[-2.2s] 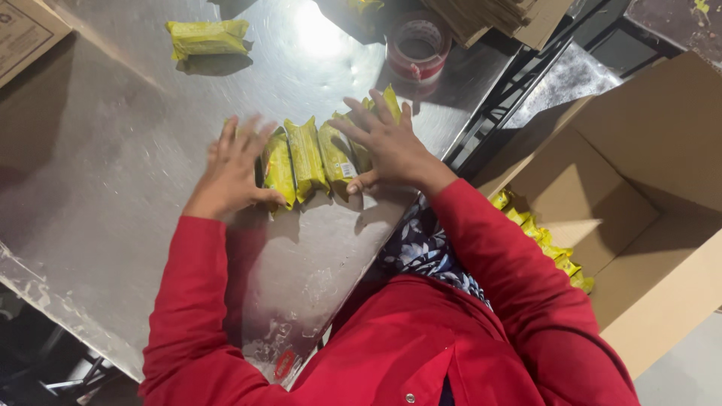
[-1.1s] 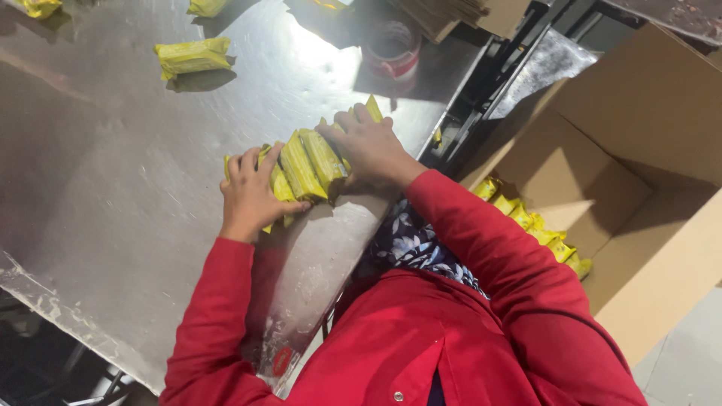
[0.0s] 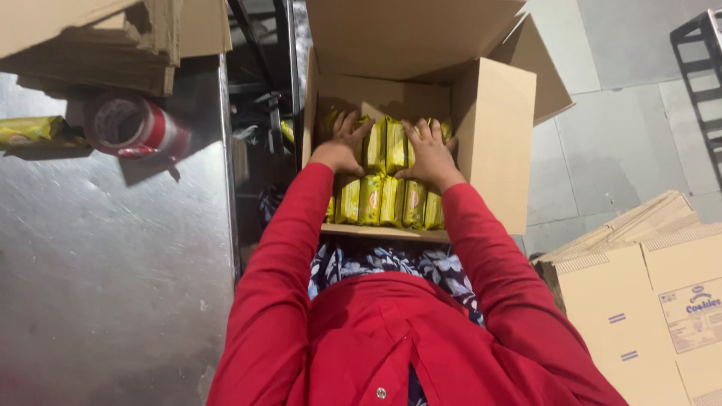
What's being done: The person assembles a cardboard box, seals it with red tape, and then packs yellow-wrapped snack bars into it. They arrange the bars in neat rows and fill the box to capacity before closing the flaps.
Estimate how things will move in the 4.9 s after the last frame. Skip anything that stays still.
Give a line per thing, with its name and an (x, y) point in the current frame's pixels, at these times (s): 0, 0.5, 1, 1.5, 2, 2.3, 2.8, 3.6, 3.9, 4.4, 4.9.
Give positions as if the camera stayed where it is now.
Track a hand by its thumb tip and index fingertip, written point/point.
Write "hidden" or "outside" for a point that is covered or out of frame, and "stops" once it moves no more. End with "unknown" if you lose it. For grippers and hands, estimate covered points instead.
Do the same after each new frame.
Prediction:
row of yellow snack bars: (386, 144) (404, 147) (417, 155) (423, 159) stops
row of yellow snack bars: hidden hidden hidden (36, 340) (36, 340) (36, 340) (36, 340) (36, 340) (123, 339) (115, 342) (120, 299)
left hand: (365, 182)/(372, 124) (389, 165)/(382, 127) (292, 190)/(284, 160) outside outside outside outside (143, 252)/(102, 220) (75, 333)/(25, 313) (58, 363)/(22, 346) (69, 346)/(16, 339)
right hand: (398, 180)/(406, 123) (401, 161)/(415, 132) (335, 169)/(330, 139) (192, 268)/(178, 251) (185, 257)/(167, 241) (188, 252)/(174, 237) (182, 255)/(166, 240) (188, 280)/(175, 265) (121, 325)/(74, 316) outside/(85, 403) (151, 314)/(135, 311)

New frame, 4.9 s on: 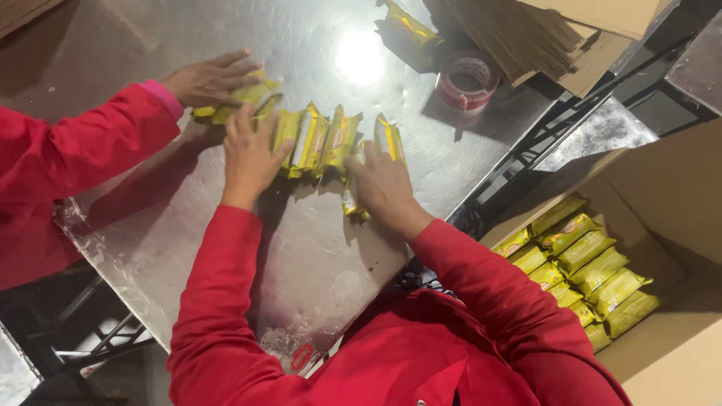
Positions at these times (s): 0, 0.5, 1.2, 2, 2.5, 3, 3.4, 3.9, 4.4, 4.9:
row of yellow snack bars: (310, 144) (304, 176) (322, 190) (321, 185) (343, 184) (639, 192) (616, 207) (619, 208) (610, 212) (676, 238)
yellow snack bar: (390, 143) (390, 143) (390, 141) (391, 135) (459, 144) outside (711, 251) outside hidden hidden
flat cardboard sheet: (598, 15) (598, 15) (598, 15) (598, 15) (598, 15) (598, 15) (598, 15) (598, 15) (598, 15) outside
left hand: (293, 144)/(278, 111) (302, 193)/(291, 161) (324, 229)/(299, 170) (317, 238)/(297, 166) (334, 229)/(326, 167) (575, 201)/(649, 169) (570, 203)/(598, 185) (596, 219)/(608, 190) (640, 165)/(691, 144) (620, 250)/(636, 228)
right hand: (354, 175)/(348, 162) (364, 205)/(330, 169) (348, 177)/(372, 127) (369, 226)/(337, 147) (378, 223)/(370, 159) (628, 240)/(693, 198) (609, 240)/(638, 236) (617, 222)/(663, 212) (607, 232)/(625, 239) (697, 271)/(714, 248)

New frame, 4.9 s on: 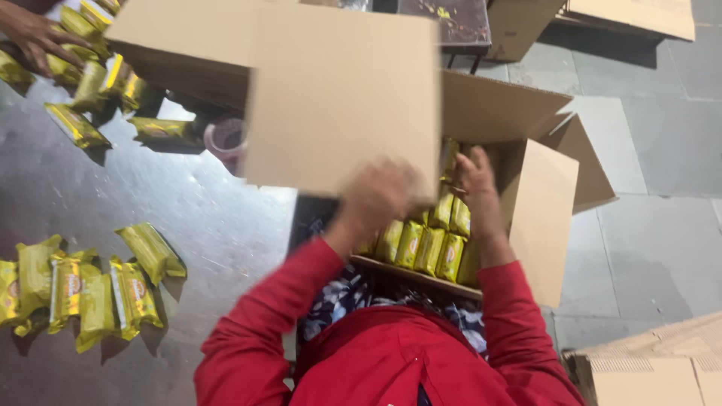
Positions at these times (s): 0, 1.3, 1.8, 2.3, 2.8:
flat cardboard sheet: (343, 99) (427, 208) (393, 240) stops
row of yellow snack bars: (79, 293) (79, 293) (106, 315) (111, 316) (150, 305)
left hand: (415, 197)/(412, 176) (399, 254)/(406, 213) (66, 315)/(27, 295) (38, 305)/outside (104, 365)/(37, 352)
right hand: (471, 173)/(475, 147) (411, 220)/(409, 180) (228, 306)/(199, 280) outside/(108, 403) (191, 345)/(172, 331)

